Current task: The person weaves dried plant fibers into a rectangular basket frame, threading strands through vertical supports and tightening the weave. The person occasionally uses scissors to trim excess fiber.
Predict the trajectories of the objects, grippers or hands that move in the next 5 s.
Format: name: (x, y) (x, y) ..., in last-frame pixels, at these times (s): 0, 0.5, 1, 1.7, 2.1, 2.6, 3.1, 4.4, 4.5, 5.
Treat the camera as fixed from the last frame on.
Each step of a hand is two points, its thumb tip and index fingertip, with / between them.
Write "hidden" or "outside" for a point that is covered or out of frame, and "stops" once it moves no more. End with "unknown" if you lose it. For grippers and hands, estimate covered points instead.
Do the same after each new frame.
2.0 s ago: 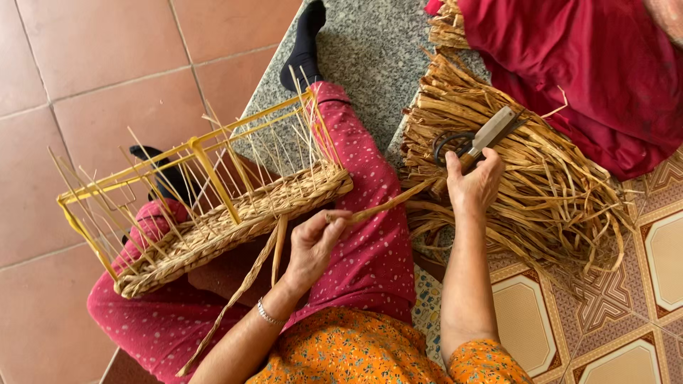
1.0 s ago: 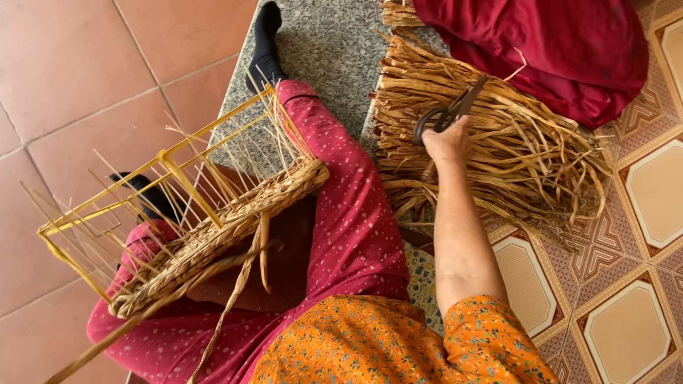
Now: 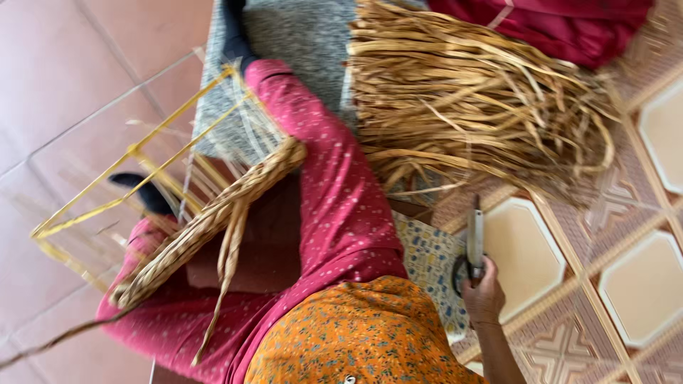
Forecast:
woven basket with yellow frame: (176, 197) (156, 221) (135, 231) (154, 221) (163, 219) (151, 225) (165, 220) (164, 218) (158, 221) (148, 228)
black-handled scissors and knife: (473, 251) (461, 222) (461, 222) (461, 222) hidden hidden hidden hidden hidden hidden
dried fiber strand: (59, 339) (114, 307) (115, 308) (157, 275) (155, 285) (126, 308) (142, 311) (153, 310) (157, 315) (102, 266)
left hand: (167, 243)/(164, 234) (195, 236)/(186, 231) (199, 243)/(187, 240) (224, 224)/(206, 227) (227, 281)/(215, 277) (146, 261)/(146, 260) (191, 227)/(200, 230) (214, 280)/(203, 271) (204, 281)/(204, 277) (176, 261)/(161, 252)
right hand: (468, 277)/(484, 256) (349, 208)/(345, 200) (202, 232)/(199, 226) (212, 219)/(213, 215) (209, 213)/(197, 210) (198, 231)/(192, 225) (207, 223)/(194, 221) (191, 227)/(177, 230) (194, 242)/(175, 236) (188, 233)/(179, 221)

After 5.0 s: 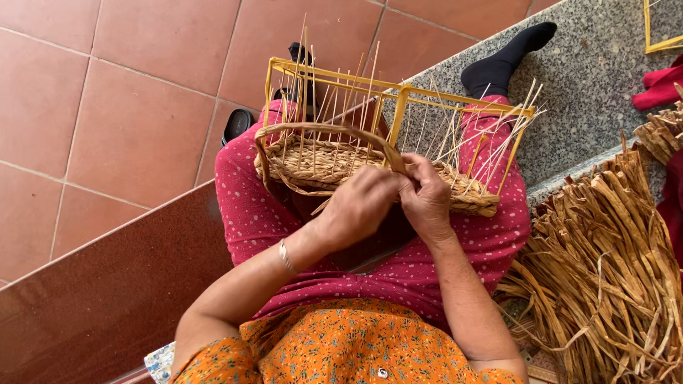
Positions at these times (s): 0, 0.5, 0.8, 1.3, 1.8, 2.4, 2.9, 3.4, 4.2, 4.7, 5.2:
dried fiber strand: (331, 128) (336, 141) (368, 156) (340, 169) (417, 137) (377, 153) (277, 182) (297, 198) (287, 232) (268, 236) (303, 213)
left hand: (389, 192)/(394, 179) (384, 164)/(393, 161) (378, 158)/(382, 152) (372, 175)/(373, 163) (353, 188)/(349, 182) (328, 193)/(322, 191) (217, 165)/(257, 167) (273, 196)/(276, 187) (379, 201)/(379, 194) (342, 194)/(346, 189) (335, 176)/(317, 175)
right hand: (396, 173)/(402, 159) (388, 178)/(386, 176) (389, 181)/(389, 176) (376, 149)/(389, 134) (392, 175)/(392, 172) (382, 165)/(388, 168) (390, 178)/(391, 165) (378, 195)/(373, 178) (377, 174)/(375, 167) (378, 175)/(385, 179) (451, 198)/(458, 194)

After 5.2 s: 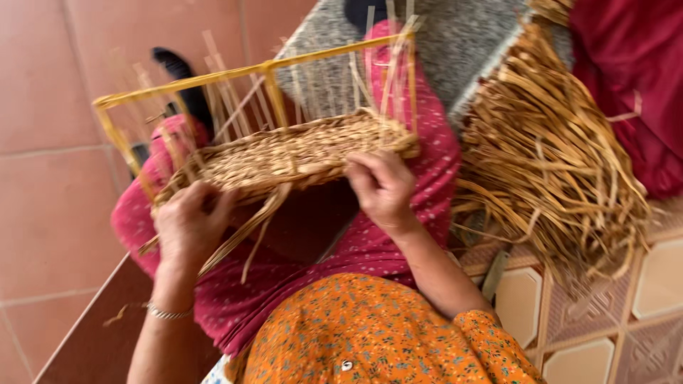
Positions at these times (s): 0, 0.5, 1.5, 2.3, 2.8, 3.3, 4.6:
woven basket with yellow frame: (272, 128) (275, 124) (304, 122) (303, 126) (293, 126) (300, 121) (298, 119)
dried fiber strand: (229, 245) (229, 245) (229, 245) (236, 247) (190, 281) (211, 264) hidden
dried fiber strand: hidden (472, 190) (25, 335) (132, 257) (178, 224) (194, 178) (200, 97)
left hand: (233, 190)/(214, 198) (235, 197)/(216, 184) outside (82, 220)/(86, 197) (284, 189)/(271, 179) (269, 221)/(256, 211) (263, 167)/(257, 160)
right hand: (353, 166)/(356, 160) (479, 191)/(485, 194) (393, 193)/(397, 176) (291, 185)/(289, 179) (287, 191)/(290, 187) (291, 156)/(277, 132) (279, 175)/(267, 169)

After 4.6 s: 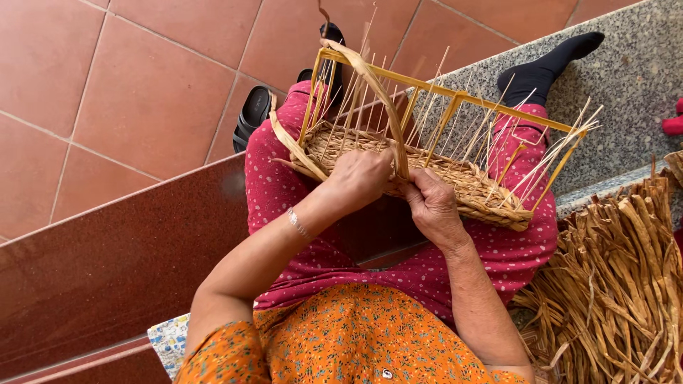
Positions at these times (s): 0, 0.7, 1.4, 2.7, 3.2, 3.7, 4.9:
dried fiber strand: (379, 91) (336, 111) (326, 184) (323, 129) (279, 154) (279, 196) (317, 134)
left hand: (386, 171)/(384, 162) (385, 208)/(391, 184) (304, 198)/(298, 189) (389, 152)/(383, 149) (376, 206)/(383, 177) (326, 190)/(333, 190) (375, 142)/(372, 135)
right hand: (402, 185)/(397, 175) (391, 181)/(392, 178) (395, 170)/(402, 171) (393, 177)/(389, 167) (379, 171)/(382, 169) (383, 159)/(393, 170) (382, 171)/(373, 160)

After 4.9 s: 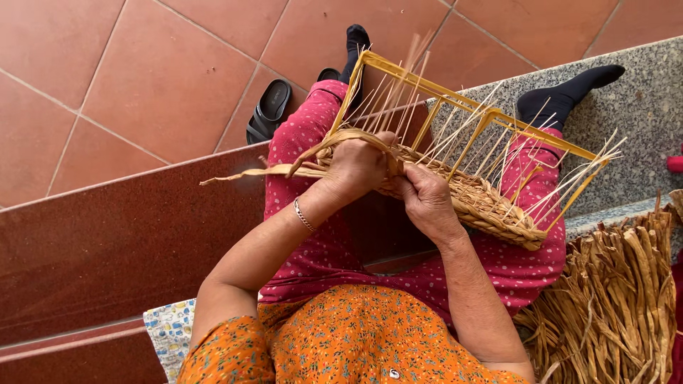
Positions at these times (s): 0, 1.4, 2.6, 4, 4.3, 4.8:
dried fiber strand: (336, 137) (300, 155) (285, 164) (238, 178) (245, 122) (240, 122)
left hand: (392, 151)/(389, 144) (281, 150)/(262, 137) (363, 148)/(366, 144) (321, 174)/(318, 168) (301, 164)/(300, 157) (339, 180)/(352, 169)
right hand: (397, 180)/(389, 169) (388, 158)/(379, 153) (380, 172)/(377, 164) (371, 185)/(365, 166) (362, 165)/(365, 166) (365, 167)/(364, 162)

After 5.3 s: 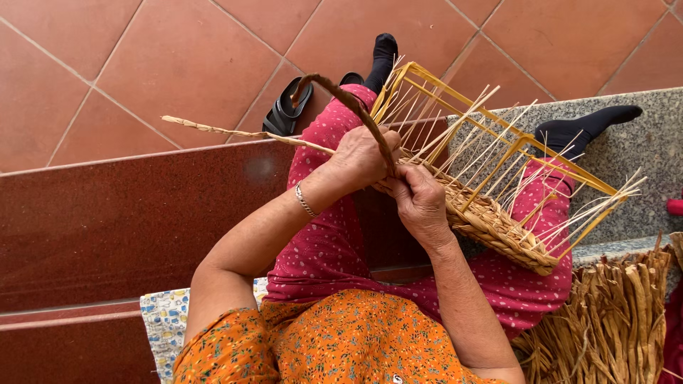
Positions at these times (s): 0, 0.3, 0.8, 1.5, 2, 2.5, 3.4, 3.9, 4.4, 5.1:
woven basket with yellow frame: (480, 178) (484, 182) (488, 183) (481, 171) (496, 184) (507, 179) (504, 185) (504, 185) (504, 185) (507, 175)
dried fiber strand: (267, 135) (283, 193) (262, 201) hidden hidden hidden hidden hidden hidden hidden
dried fiber strand: hidden hidden hidden hidden hidden hidden (560, 341) (464, 284) (202, 233) (329, 198)
left hand: (399, 153)/(392, 148) (378, 196)/(378, 188) (373, 165)/(353, 158) (350, 179)/(337, 181) (357, 192)/(345, 194) (351, 190)/(341, 192) (383, 201)/(384, 189) (443, 240)/(455, 242) (86, 137)/(80, 121) (397, 208)/(392, 201)
right hand: (391, 177)/(390, 169) (385, 169)/(392, 160) (429, 197)/(429, 187) (553, 229)/(580, 219) (401, 234)/(420, 207) (427, 246)/(449, 229) (563, 347)/(568, 350) (504, 314)/(506, 312) (526, 285)/(527, 275) (403, 215)/(409, 213)

